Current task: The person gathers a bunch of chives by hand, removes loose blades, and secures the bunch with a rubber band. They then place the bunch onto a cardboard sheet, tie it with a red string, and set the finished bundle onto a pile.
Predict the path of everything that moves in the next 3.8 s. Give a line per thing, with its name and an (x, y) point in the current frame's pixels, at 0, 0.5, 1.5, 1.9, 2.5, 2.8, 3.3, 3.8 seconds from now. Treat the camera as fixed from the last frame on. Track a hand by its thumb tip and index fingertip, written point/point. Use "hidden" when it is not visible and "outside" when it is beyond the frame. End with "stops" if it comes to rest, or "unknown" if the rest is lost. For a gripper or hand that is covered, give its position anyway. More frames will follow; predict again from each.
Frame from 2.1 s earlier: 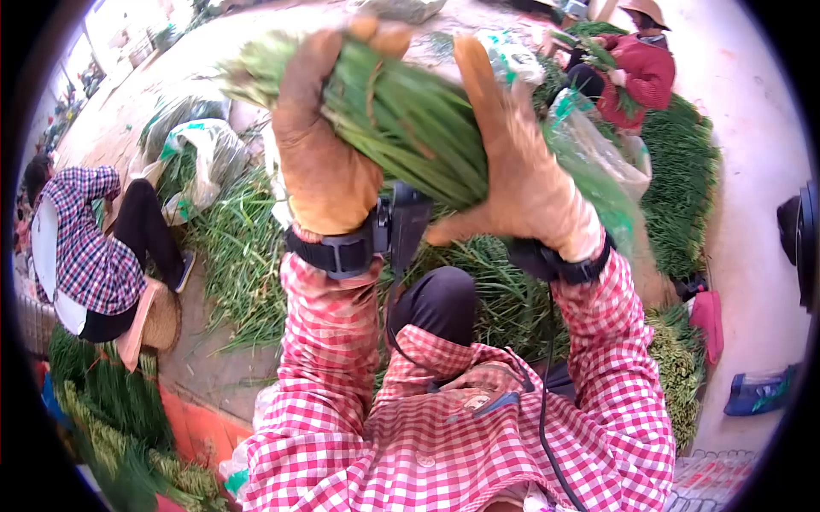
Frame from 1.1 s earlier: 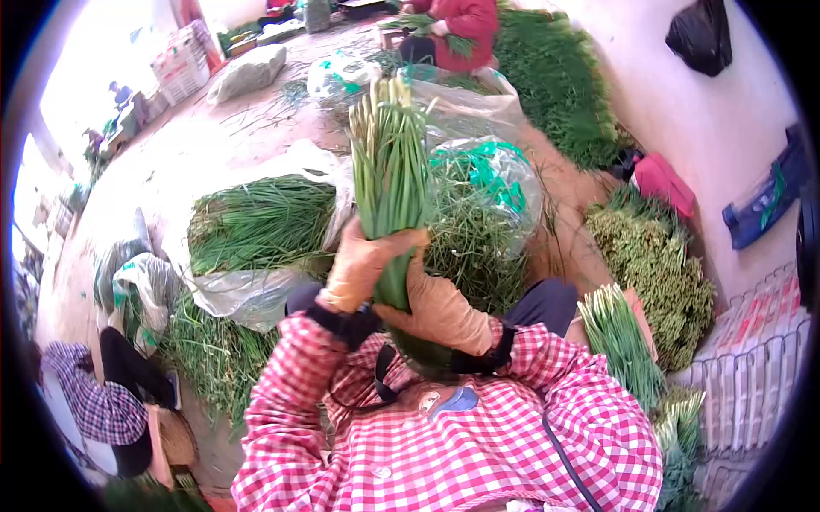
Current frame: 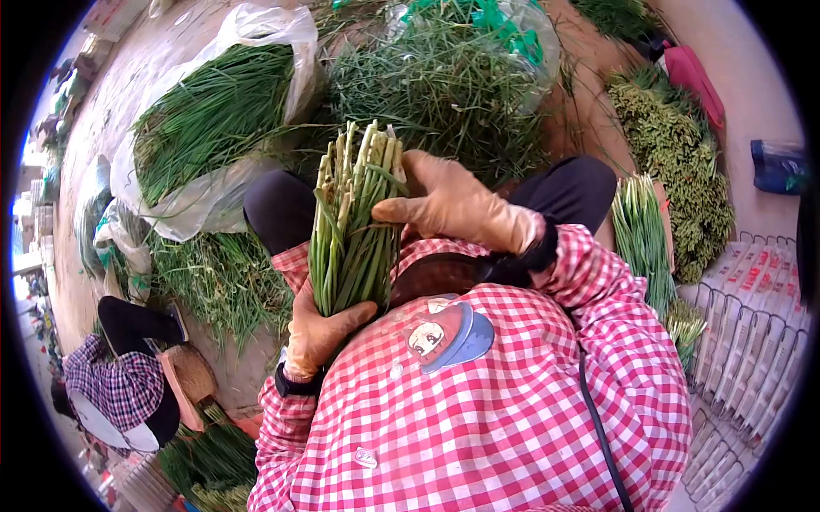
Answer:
bunch of green chives: (352, 243) (367, 254) (338, 259) (328, 263) (338, 268) stops
left hand: (368, 304)/(351, 267) (342, 304)/(351, 271) (322, 312)/(324, 284) (286, 310)/(299, 297) (313, 320)/(313, 314) (323, 330)/(321, 324) (304, 335)/(308, 323) (317, 334)/(312, 323)
right hand: (379, 211)/(379, 169) (557, 57)/(529, 61) (455, 143)/(453, 112) (396, 225)/(398, 208) (388, 228)/(397, 170) (380, 228)/(378, 201) (456, 104)/(460, 92) (425, 204)/(422, 195)

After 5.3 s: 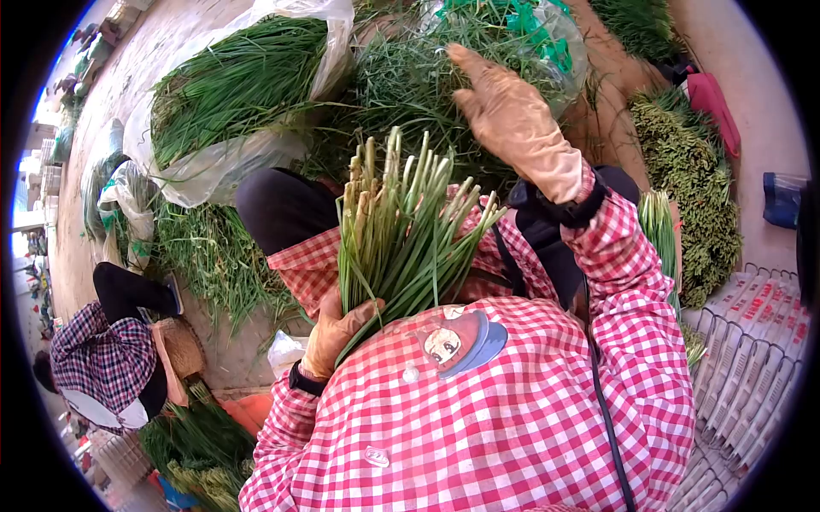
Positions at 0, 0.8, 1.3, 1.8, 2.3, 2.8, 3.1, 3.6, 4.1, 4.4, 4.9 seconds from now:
bunch of green chives: (395, 253) (387, 245) (372, 246) (379, 258) (379, 262) (390, 243) (374, 258) (389, 252) (378, 252) stops
left hand: (377, 299)/(377, 284) (329, 277)/(361, 274) (318, 302)/(336, 292) (323, 313)/(333, 298) (327, 318)/(331, 300) (343, 295)/(343, 275) (338, 281)/(341, 252) (362, 317)/(370, 298) (363, 324)/(364, 310) (370, 326)/(360, 300) unknown
right hand: (443, 100)/(445, 66) (511, 85)/(514, 77) (442, 160)/(448, 144) (448, 127)/(433, 119) (462, 165)/(456, 186) (644, 42)/(623, 44) (434, 228)/(455, 246) (494, 165)/(491, 181) (606, 31)/(605, 22) (481, 132)/(469, 143) (457, 169)/(454, 166)

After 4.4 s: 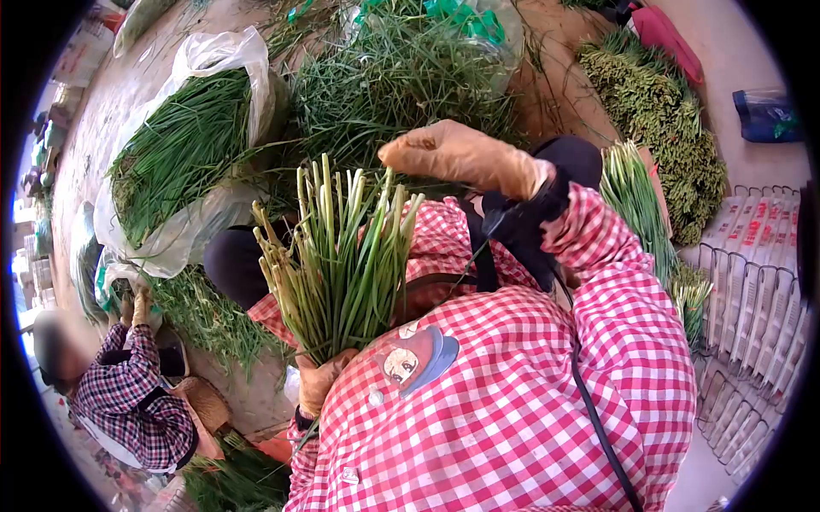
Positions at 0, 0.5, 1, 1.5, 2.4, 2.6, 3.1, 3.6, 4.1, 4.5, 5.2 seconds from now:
bunch of green chives: (338, 282) (336, 285) (334, 289) (314, 284) (311, 294) (308, 291) (325, 282) (328, 282) hidden hidden (333, 285)
right hand: (393, 156)/(394, 162) (378, 202)/(379, 195) (484, 44)/(488, 46) (481, 26)/(471, 26) (432, 66)/(425, 52) (334, 195)/(318, 174) (370, 217)/(359, 210) (369, 80)/(373, 61) (389, 74)/(366, 71) (322, 214)/(310, 206) (319, 187)/(317, 177)

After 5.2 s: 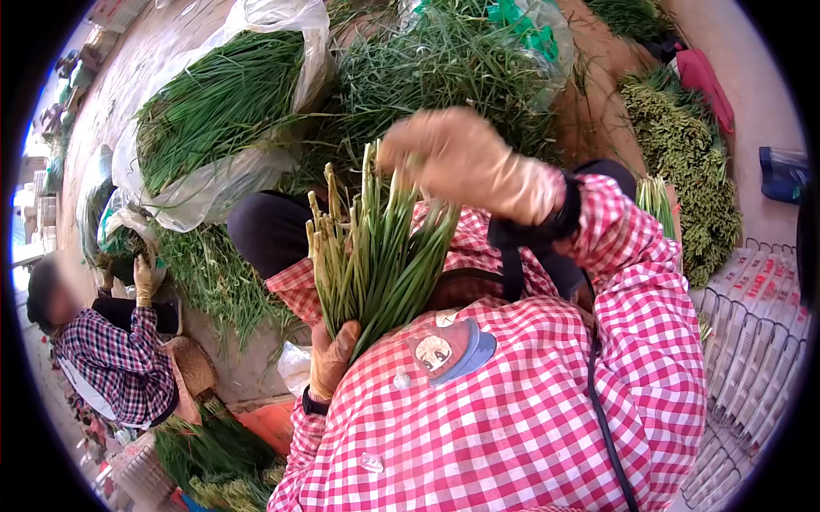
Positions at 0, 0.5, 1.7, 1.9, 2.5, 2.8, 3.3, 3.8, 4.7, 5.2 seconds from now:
bunch of green chives: (372, 266) (387, 281) (378, 238) (416, 244) (377, 245) (358, 237) (353, 234) (345, 260) (331, 258) (327, 258)
left hand: (349, 327)/(359, 303) (361, 330)/(366, 301) (396, 296)/(356, 249) (411, 327)/(380, 244) (365, 296)/(377, 260) (366, 301)/(367, 267) (357, 293)/(357, 265) (300, 273)/(332, 259) (293, 283)/(324, 267) (288, 286)/(312, 268)
right hand: (386, 162)/(384, 152) (379, 268)/(368, 245) (394, 232)/(385, 233) (404, 222)/(393, 224) (476, 114)/(467, 137) (396, 222)/(394, 178) (391, 174)/(404, 154) (438, 326)/(416, 310) (397, 243)/(398, 212) (399, 193)/(398, 186)

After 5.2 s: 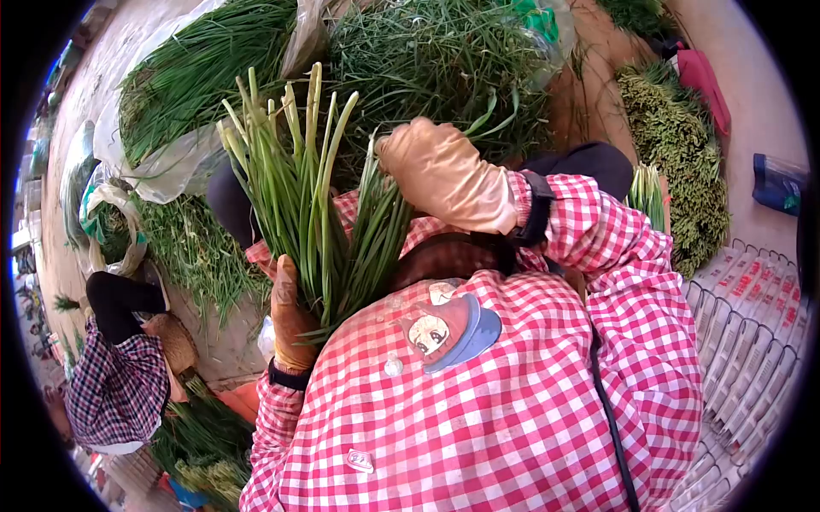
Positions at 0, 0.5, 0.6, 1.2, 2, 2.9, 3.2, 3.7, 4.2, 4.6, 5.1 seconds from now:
bunch of green chives: (320, 230) (321, 242) (320, 241) (310, 236) (323, 237) (312, 240) (322, 222) (332, 226) (339, 220) stops
left hand: (278, 261)/(303, 241) (269, 279)/(299, 255) (267, 281)/(297, 257) (270, 295)/(300, 264) (271, 271)/(302, 243) (274, 275)/(313, 248) (330, 273)/(322, 247) (307, 271)/(333, 245) (340, 280)/(333, 253) (333, 277)/(331, 252) (344, 279)/(337, 255)
right hand: (400, 162)/(400, 155) (474, 61)/(469, 57) (503, 52)/(498, 43) (378, 204)/(380, 178) (386, 134)/(401, 138) (404, 141)/(419, 148) (472, 16)/outside (377, 136)/(339, 131) (377, 83)/(380, 63) (368, 139)/(360, 126) (389, 67)/(348, 9)

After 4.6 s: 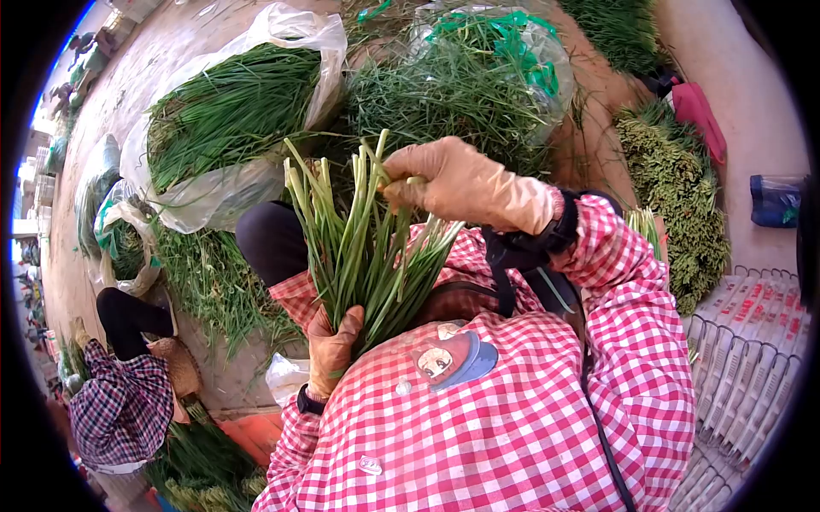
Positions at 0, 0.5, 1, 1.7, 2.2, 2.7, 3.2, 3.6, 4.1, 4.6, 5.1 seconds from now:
bunch of green chives: (363, 265) (367, 264) (393, 265) (397, 264) (389, 272) (385, 262) (376, 245) (380, 260) (389, 263) (382, 263) (387, 277)
left hand: (354, 312)/(353, 291) (363, 315)/(359, 294) (379, 317)/(371, 292) (380, 314)/(377, 307) (379, 312)/(371, 296) (372, 314)/(366, 297) (376, 311)/(347, 272) (359, 313)/(354, 287) (358, 315)/(361, 302) (341, 302)/(354, 298) (374, 311)/(365, 291)
right hand: (391, 196)/(384, 184) (410, 137)/(380, 89) (389, 198)/(378, 173) (435, 134)/(427, 124) (368, 243)/(372, 229) (539, 77)/(532, 80) (352, 327)/(354, 315) (522, 129)/(488, 117) (378, 166)/(382, 177) (540, 36)/(544, 31) (377, 235)/(380, 224)

